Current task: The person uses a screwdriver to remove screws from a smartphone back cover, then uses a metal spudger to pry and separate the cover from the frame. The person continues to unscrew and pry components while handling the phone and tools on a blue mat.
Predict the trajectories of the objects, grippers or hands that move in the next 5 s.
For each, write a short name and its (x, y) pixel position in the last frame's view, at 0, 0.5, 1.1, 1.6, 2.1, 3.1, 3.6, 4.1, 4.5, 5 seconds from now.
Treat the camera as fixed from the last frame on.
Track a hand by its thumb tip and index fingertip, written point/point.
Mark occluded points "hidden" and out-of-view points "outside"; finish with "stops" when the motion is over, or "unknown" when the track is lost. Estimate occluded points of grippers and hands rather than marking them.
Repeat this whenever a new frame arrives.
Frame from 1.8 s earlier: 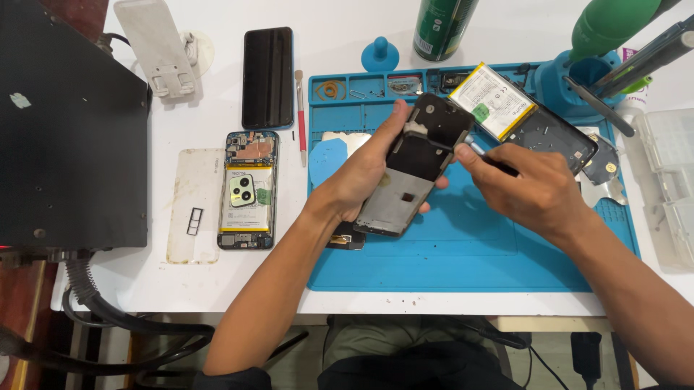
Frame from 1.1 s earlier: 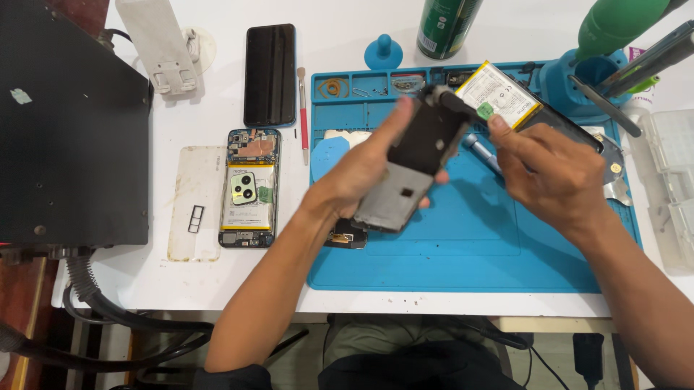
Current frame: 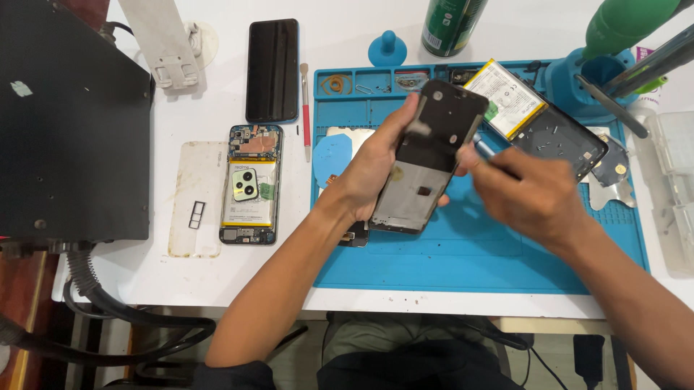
black and silver phone frame: (427, 157) (423, 146) (408, 128) (393, 117) (392, 112) (404, 120) (408, 123) (393, 114) (403, 121) (410, 128)
black cleaning brush: (474, 159) (453, 186) (453, 197) (458, 198) (465, 190) (454, 190) (446, 193) (453, 191) (456, 185) (466, 150)
left hand: (406, 101)/(464, 120) (390, 90)/(457, 102) (360, 78)/(436, 84) (338, 67)/(417, 64) (338, 68)/(423, 71) (354, 72)/(431, 69) (354, 74)/(426, 67) (339, 69)/(423, 68) (350, 74)/(433, 77) (357, 74)/(437, 78)
right hand: (477, 177)/(457, 159) (459, 198)/(439, 182) (461, 204)/(440, 188) (469, 211)/(443, 195) (477, 206)/(451, 188) (464, 206)/(439, 189) (464, 207)/(437, 191) (464, 203)/(439, 187) (468, 196)/(445, 179) (470, 171)/(453, 153)

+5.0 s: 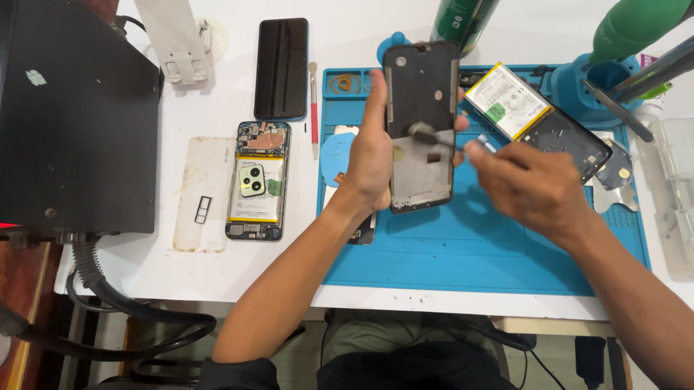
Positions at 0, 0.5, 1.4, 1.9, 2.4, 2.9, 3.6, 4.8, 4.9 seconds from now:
black and silver phone frame: (421, 129) (410, 122) (362, 97) (358, 97) (350, 91) (357, 88) (406, 115) (399, 115) (385, 108)
black cleaning brush: (475, 153) (458, 201) (476, 176) (471, 164) (469, 167) (455, 181) (479, 160) (481, 153) (478, 163)
left hand: (369, 75)/(448, 81) (357, 68)/(443, 76) (304, 59)/(393, 54) (298, 67)/(388, 53) (281, 65)/(374, 40) (289, 67)/(382, 43) (353, 71)/(430, 73) (349, 74)/(415, 75) (335, 73)/(404, 67)
right hand: (478, 174)/(462, 155) (467, 212)/(446, 192) (479, 191)/(463, 163) (478, 184)/(462, 157) (473, 184)/(455, 158) (460, 197)/(444, 172) (479, 175)/(468, 149) (483, 173)/(470, 144) (484, 179)/(470, 150)

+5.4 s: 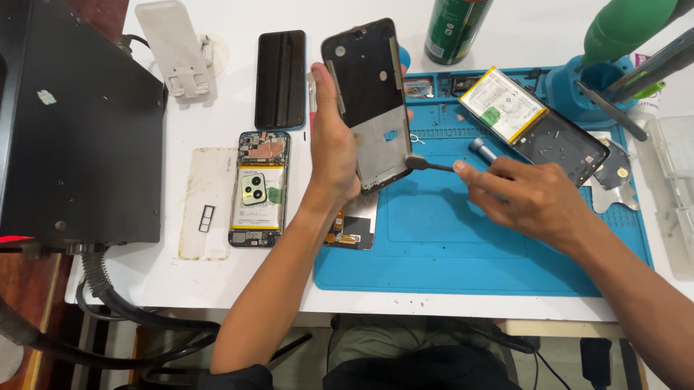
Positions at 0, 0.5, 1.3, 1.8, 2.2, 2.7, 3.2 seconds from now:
black and silver phone frame: (370, 106) (381, 114) (391, 117) (436, 148) (434, 146) (396, 123) (392, 126)
black cleaning brush: (468, 172) (472, 175) (517, 138) (519, 133) (525, 127) (501, 167) (489, 217)
left hand: (322, 73)/(398, 69) (336, 75)/(412, 81) (342, 77)/(421, 76) (398, 97)/(461, 115) (398, 95)/(463, 113) (336, 81)/(419, 78) (338, 86)/(416, 79)
right hand: (475, 190)/(459, 162) (477, 191)/(462, 166) (508, 146)/(517, 131) (512, 146)/(507, 121) (514, 141)/(511, 127) (489, 172)/(488, 157) (611, 118)/(672, 100)

